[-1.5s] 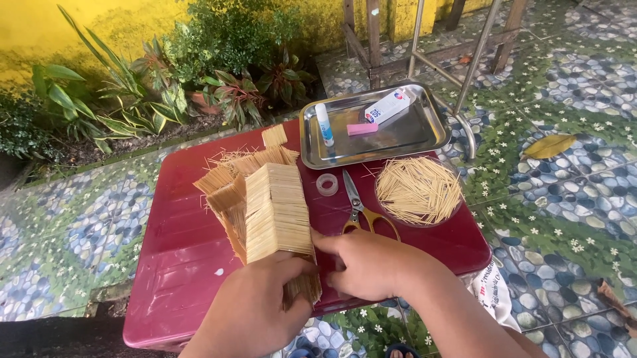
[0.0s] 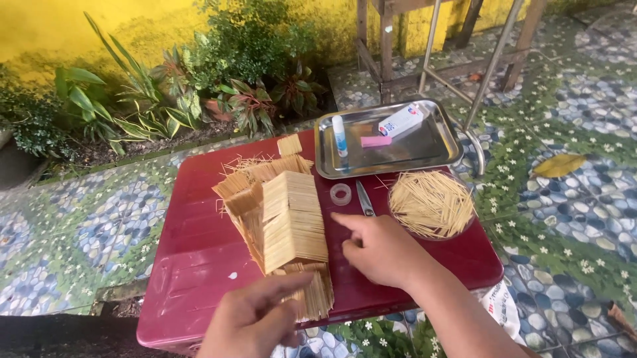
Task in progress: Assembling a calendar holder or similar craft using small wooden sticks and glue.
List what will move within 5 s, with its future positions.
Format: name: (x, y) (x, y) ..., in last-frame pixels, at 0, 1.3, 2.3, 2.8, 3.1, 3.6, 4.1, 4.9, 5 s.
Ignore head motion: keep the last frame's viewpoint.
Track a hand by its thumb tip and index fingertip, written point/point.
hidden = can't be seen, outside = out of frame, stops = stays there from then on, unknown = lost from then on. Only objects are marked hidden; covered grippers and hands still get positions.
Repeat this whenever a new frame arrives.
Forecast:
left hand: (283, 283)/(299, 249) (284, 265)/(260, 230) (257, 248)/(256, 236) (246, 224)/(251, 247) (256, 228)/(245, 245) (260, 224)/(258, 245) (263, 227)/(246, 246) (198, 233)/(198, 222) (212, 246)/(210, 234)
right hand: (346, 246)/(330, 211) (314, 258)/(321, 213) (312, 259)/(317, 216) (312, 259)/(315, 216) (311, 260)/(314, 217) (313, 260)/(317, 218) (312, 260)/(317, 218) (350, 217)/(335, 202) (350, 214)/(333, 203)

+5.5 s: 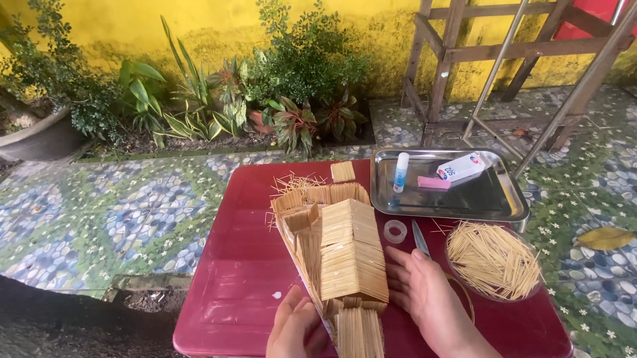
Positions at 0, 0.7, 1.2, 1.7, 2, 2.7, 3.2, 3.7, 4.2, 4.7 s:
wooden stick house model: (337, 259) (340, 265) (340, 263) (335, 260) (324, 250) (233, 219) (192, 210) (214, 213) (233, 210) (239, 211)
left hand: (303, 303)/(293, 288) (312, 302)/(324, 293) (314, 304)/(326, 285) (350, 304)/(325, 278) (283, 288)/(296, 283) (212, 292)/(221, 298) (165, 243)/(169, 236) (185, 241)/(188, 223) (208, 231)/(212, 211) (196, 228)/(200, 214)
right hand: (417, 252)/(383, 247) (423, 248)/(382, 251) (415, 252)/(379, 251) (408, 257)/(374, 251) (398, 265)/(378, 249) (369, 293)/(358, 276) (368, 301)/(360, 275) (367, 304)/(359, 280) stops

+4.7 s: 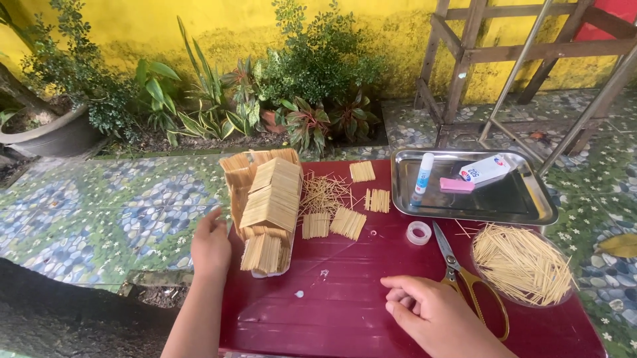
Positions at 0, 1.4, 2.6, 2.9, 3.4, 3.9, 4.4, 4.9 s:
left hand: (217, 225)/(220, 211) (429, 328)/(422, 273) (417, 315)/(421, 271) stops
right hand: (391, 308)/(382, 282) (361, 328)/(360, 266) (361, 318)/(360, 264) stops

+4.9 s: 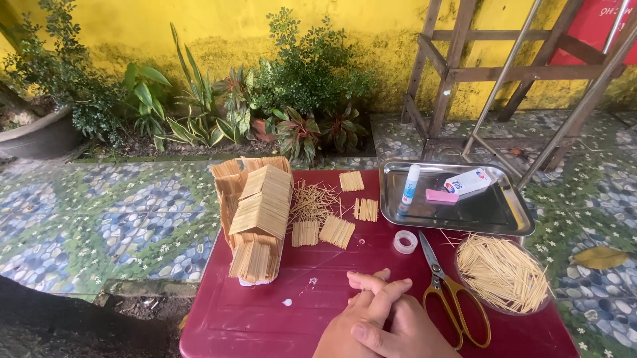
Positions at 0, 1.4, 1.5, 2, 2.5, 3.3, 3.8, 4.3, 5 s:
square toothpick panel: (336, 232) (351, 249) (352, 252) (369, 257) (363, 246) stops
left hand: (406, 325)/(409, 280) (369, 291)/(361, 274) (363, 284)/(352, 267) (374, 278)/(360, 260) (377, 284)/(366, 259) (373, 298)/(368, 265) (373, 296)/(366, 265) (377, 292)/(368, 265) outside/(443, 334)
right hand: (352, 326)/(349, 273) (395, 287)/(391, 257) (396, 286)/(391, 259) (390, 286)/(385, 264) (388, 289)/(383, 267) (378, 308)/(377, 300) (376, 309)/(370, 297) (463, 280)/(459, 278) (483, 300)/(483, 311)

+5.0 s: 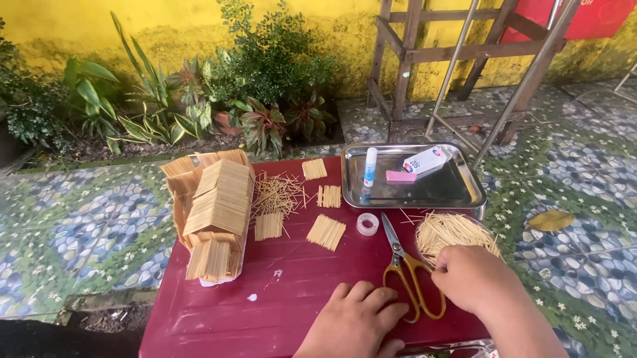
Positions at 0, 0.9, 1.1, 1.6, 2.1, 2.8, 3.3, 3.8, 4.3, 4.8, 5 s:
yellow-handled scissors: (402, 259) (399, 279) (427, 263) (376, 166) (458, 239) (561, 196) (577, 191) (571, 188) (570, 189) (556, 184) (489, 178)
white and blue glue bottle: (370, 167) (370, 167) (370, 167) (370, 167) (370, 167) (370, 167) (370, 167) (368, 157) (460, 152) (455, 159) (463, 158)
round dish of toothpicks: (456, 244) (443, 278) stops
left hand: (403, 343)/(404, 309) (403, 350)/(392, 343) (408, 322)/(398, 315) (358, 213)/(355, 206) (457, 320)/(438, 308) (368, 225)/(372, 226) (456, 188)/(459, 187) (386, 163)/(356, 129) (474, 162)/(460, 156) (471, 176)/(443, 153) (461, 180)/(461, 170)
right hand: (439, 273)/(440, 283) (436, 245)/(431, 248) (468, 216)/(459, 214) (495, 202)/(483, 200) (403, 246)/(415, 183) (501, 190)/(496, 198) (514, 178)/(505, 198) (508, 178)/(501, 195) (509, 180)/(501, 198) (499, 181)/(496, 201) (461, 206)/(458, 213)

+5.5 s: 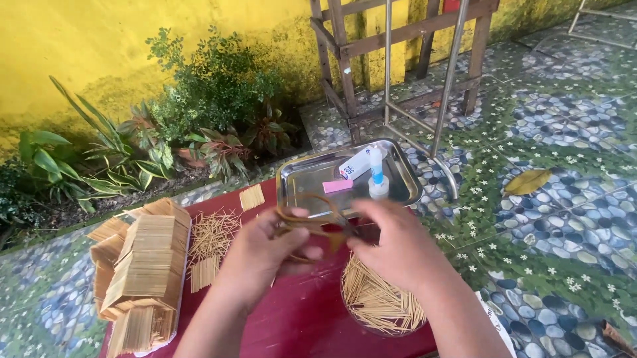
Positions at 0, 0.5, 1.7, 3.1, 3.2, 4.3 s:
yellow-handled scissors: (323, 229) (312, 193) (312, 194) (309, 203) stops
left hand: (304, 234)/(308, 220) (310, 216)/(313, 216) (316, 221)/(318, 215) (328, 246)/(327, 245) (336, 246)/(331, 246) (323, 262)/(323, 269)
right hand: (351, 243)/(349, 205) (368, 223)/(370, 205) (343, 255)/(353, 230) (363, 238)/(357, 234) (361, 239)/(354, 237) (379, 243)/(382, 241)

